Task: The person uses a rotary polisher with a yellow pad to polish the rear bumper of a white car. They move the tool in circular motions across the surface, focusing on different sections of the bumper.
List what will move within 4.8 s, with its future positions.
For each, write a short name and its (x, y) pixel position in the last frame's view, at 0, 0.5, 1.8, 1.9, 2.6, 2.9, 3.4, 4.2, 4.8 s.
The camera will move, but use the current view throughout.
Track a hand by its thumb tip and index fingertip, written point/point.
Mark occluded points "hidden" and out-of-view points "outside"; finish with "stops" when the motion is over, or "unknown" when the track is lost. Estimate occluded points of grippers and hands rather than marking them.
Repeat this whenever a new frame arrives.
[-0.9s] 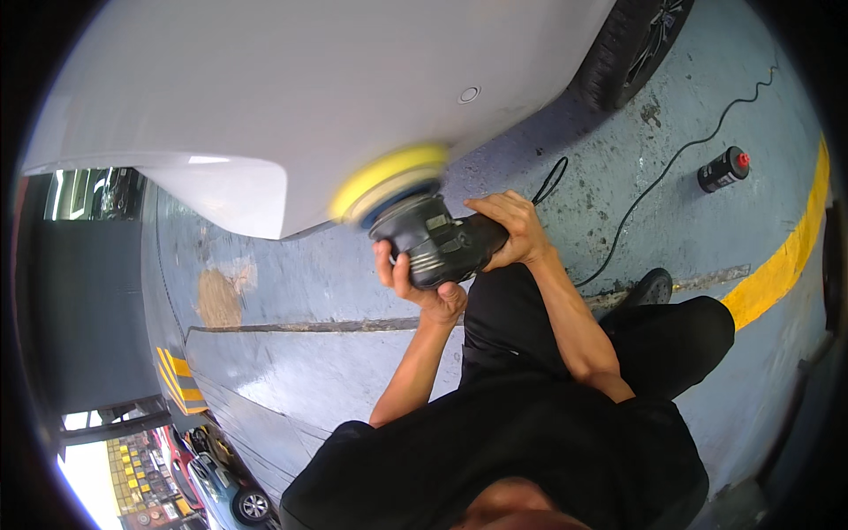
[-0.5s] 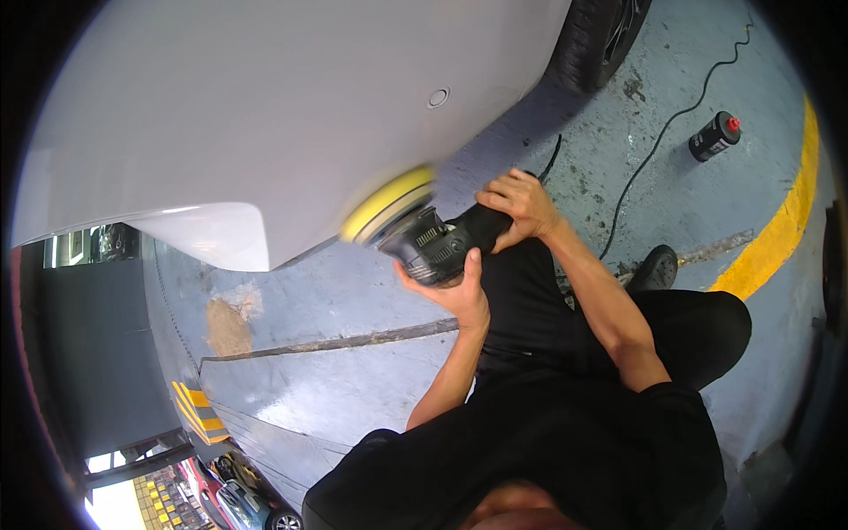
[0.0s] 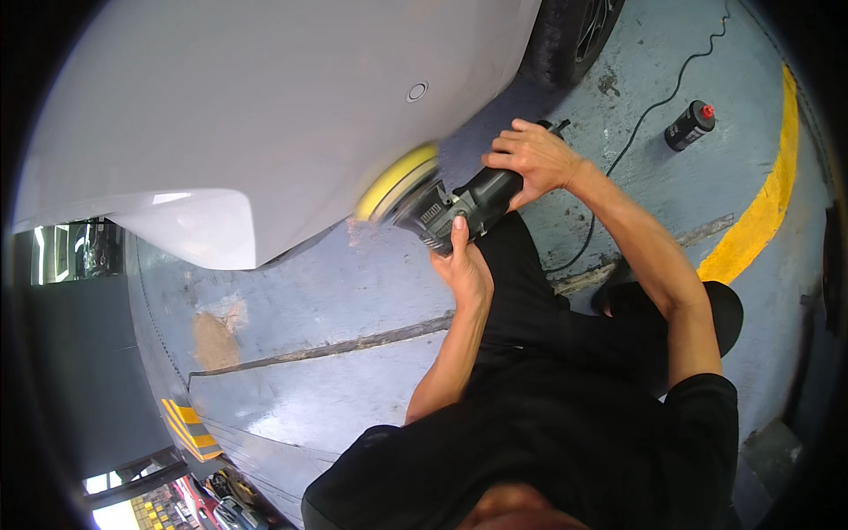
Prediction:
black rotary polisher with yellow pad: (448, 208) (491, 168) outside outside hidden hidden hidden hidden hidden
black polisher power cord: (580, 245) (576, 183) (685, 155) (687, 156) (656, 165) (661, 160) (711, 229) (762, 295) (796, 341)
left hand: (455, 217)/(443, 205) (490, 180)/(483, 169) (666, 87)/(565, 9) (677, 78)/outside unknown
right hand: (507, 205)/(492, 160) (550, 173)/(531, 124) (645, 102)/(610, 30) (646, 92)/(611, 24) outside outside unknown

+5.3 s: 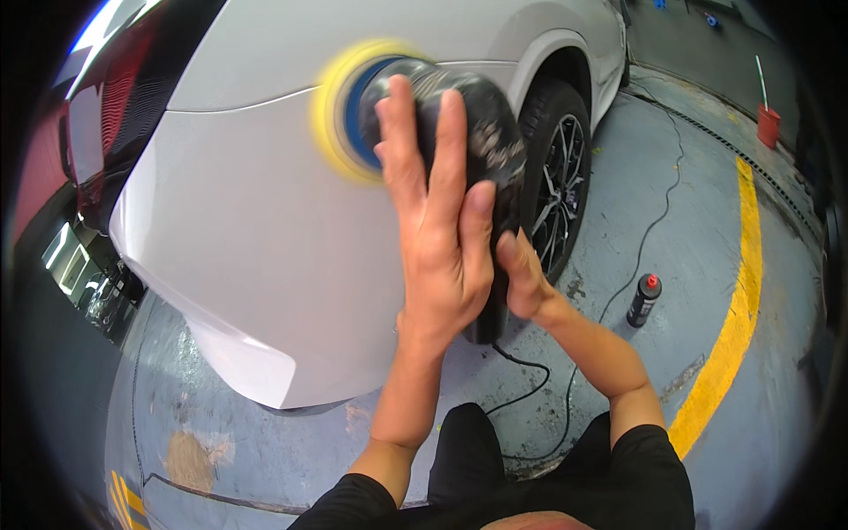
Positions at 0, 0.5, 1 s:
black rotary polisher with yellow pad: (450, 132) (558, 140) (533, 205)
black polisher power cord: (545, 371) (552, 361) (563, 365)
left hand: (480, 187)/(445, 100) (542, 227)/(508, 191) (557, 269)/(546, 249)
right hand: (510, 237)/(454, 200) (597, 178)/(533, 191) (556, 270)/(513, 264)

